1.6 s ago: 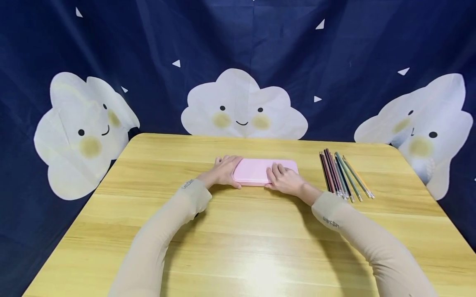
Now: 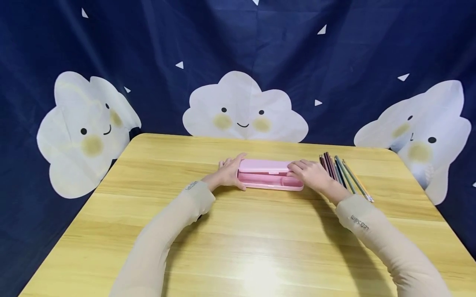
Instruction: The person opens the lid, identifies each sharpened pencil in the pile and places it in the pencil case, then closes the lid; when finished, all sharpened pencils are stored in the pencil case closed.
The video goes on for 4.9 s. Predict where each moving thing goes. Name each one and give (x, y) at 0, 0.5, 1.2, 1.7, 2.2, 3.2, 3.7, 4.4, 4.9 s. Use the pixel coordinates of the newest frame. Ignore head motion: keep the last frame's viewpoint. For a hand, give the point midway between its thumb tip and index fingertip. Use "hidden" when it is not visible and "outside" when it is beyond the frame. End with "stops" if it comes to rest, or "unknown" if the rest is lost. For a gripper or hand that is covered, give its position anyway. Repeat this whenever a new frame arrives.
pink pencil case: (271, 174) (271, 167) stops
right hand: (288, 170) (303, 145) (302, 156) (295, 164) (297, 175) (306, 181) (337, 177) (363, 181) unknown

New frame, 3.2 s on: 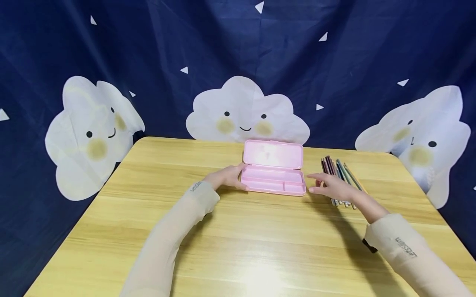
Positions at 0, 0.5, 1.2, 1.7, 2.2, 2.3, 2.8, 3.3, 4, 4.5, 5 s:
yellow pencil: (357, 181) (357, 181) (357, 181) (357, 182) (357, 182) (357, 182) (338, 170) (309, 169) (281, 173) (272, 176) (270, 177)
right hand: (309, 183) (339, 179) (365, 184) unknown

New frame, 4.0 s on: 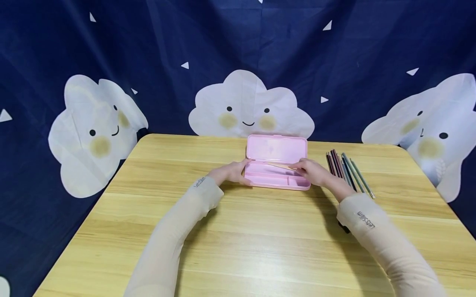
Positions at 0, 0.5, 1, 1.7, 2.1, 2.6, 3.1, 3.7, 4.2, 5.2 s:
yellow pencil: (285, 168) (275, 172) (274, 173) (273, 172) (273, 175) hidden hidden hidden hidden hidden
right hand: (292, 169) (284, 173) (280, 172) (280, 173) (280, 174) (283, 170) (298, 164) (322, 166) (343, 168) (371, 177)

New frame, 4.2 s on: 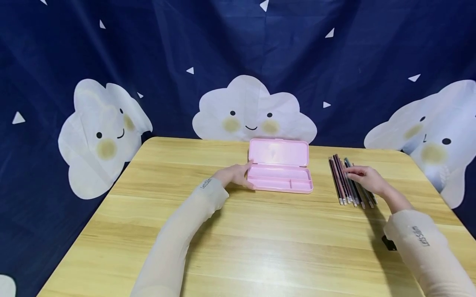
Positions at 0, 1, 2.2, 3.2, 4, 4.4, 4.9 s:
light green pencil: (365, 182) (365, 182) (366, 183) (339, 172) (301, 171) (284, 171) (277, 176)
right hand: (346, 172) (373, 182) (369, 185) (341, 174) (304, 172) (288, 172) (282, 176)

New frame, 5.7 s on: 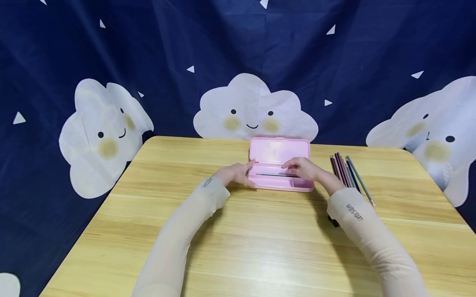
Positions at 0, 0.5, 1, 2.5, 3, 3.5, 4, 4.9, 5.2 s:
dark teal pencil: (355, 181) (355, 181) (355, 181) (355, 181) (355, 181) hidden hidden (330, 166) (318, 170)
right hand: (285, 170) (300, 171) (320, 170) (356, 184) (358, 185) unknown

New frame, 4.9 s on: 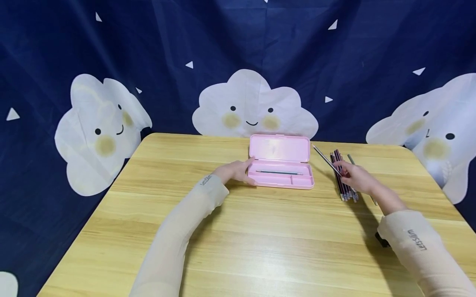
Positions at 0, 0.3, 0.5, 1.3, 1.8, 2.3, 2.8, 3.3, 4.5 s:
dark teal pencil: (330, 164) (318, 167) (309, 169) (285, 167) (280, 168) stops
right hand: (338, 171) (328, 173) (321, 172) (296, 169) (289, 168) (287, 170) (287, 171) (293, 168) (335, 174)

